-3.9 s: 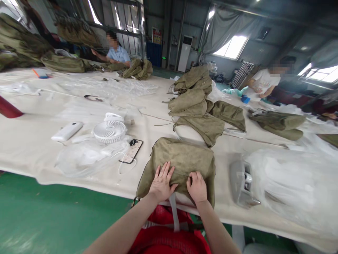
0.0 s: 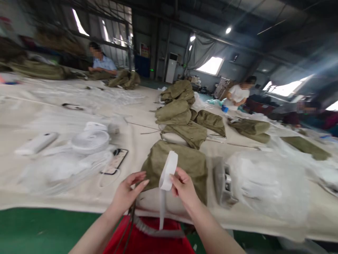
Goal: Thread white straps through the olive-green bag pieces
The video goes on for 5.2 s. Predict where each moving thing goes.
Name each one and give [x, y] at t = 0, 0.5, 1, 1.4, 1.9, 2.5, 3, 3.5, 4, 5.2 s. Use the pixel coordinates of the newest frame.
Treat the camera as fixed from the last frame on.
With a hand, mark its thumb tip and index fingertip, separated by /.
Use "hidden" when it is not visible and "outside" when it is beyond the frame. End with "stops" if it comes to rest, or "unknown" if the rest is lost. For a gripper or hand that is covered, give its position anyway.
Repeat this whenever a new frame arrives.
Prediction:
olive-green bag: [180, 167] [180, 167] [177, 178] [170, 176] [174, 173] [175, 174] [175, 175] [177, 175] [180, 173] [185, 167]
white strap: [168, 171] [111, 221] outside outside outside outside outside outside outside [133, 196]
left hand: [146, 181]/[144, 175] [97, 198]/[94, 200] outside [76, 213]/[75, 222] [98, 228]/[95, 240] [102, 229]/[98, 241] [110, 219]/[108, 226] unknown
right hand: [171, 176]/[169, 171] [143, 197]/[142, 193] [133, 202]/[136, 204] [121, 220]/[119, 224] [137, 193]/[135, 196] [136, 195]/[134, 198] [129, 203]/[127, 209] [125, 209]/[127, 215] [140, 198]/[136, 195] [138, 194]/[136, 203]

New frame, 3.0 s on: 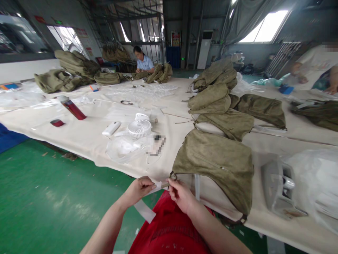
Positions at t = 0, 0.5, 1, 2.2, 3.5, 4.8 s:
olive-green bag: [217, 162] [217, 163] [220, 161] [226, 157] [227, 155] [222, 160]
white strap: [142, 207] [142, 221] [144, 221] [172, 174] [140, 187] [150, 216]
right hand: [169, 179]/[168, 182] [166, 182]/[168, 188] [177, 177]/[174, 173] [176, 173]/[174, 180] [180, 175]/[177, 168] [176, 175]/[175, 176]

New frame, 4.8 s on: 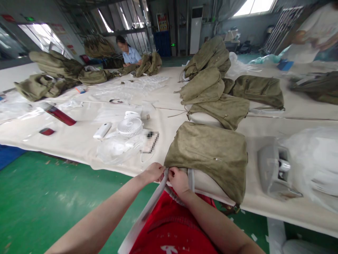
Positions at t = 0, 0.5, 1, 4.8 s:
olive-green bag: [210, 154] [211, 151] [209, 150] [199, 153]
white strap: [145, 214] [155, 205] [155, 198] [142, 201]
left hand: [166, 168]/[164, 177] [166, 164]/[165, 166] [164, 161]/[164, 164] [160, 167]/[162, 173]
right hand: [170, 171]/[169, 172] [171, 163]/[169, 163] [171, 163]/[170, 164] [251, 197]/[254, 201]

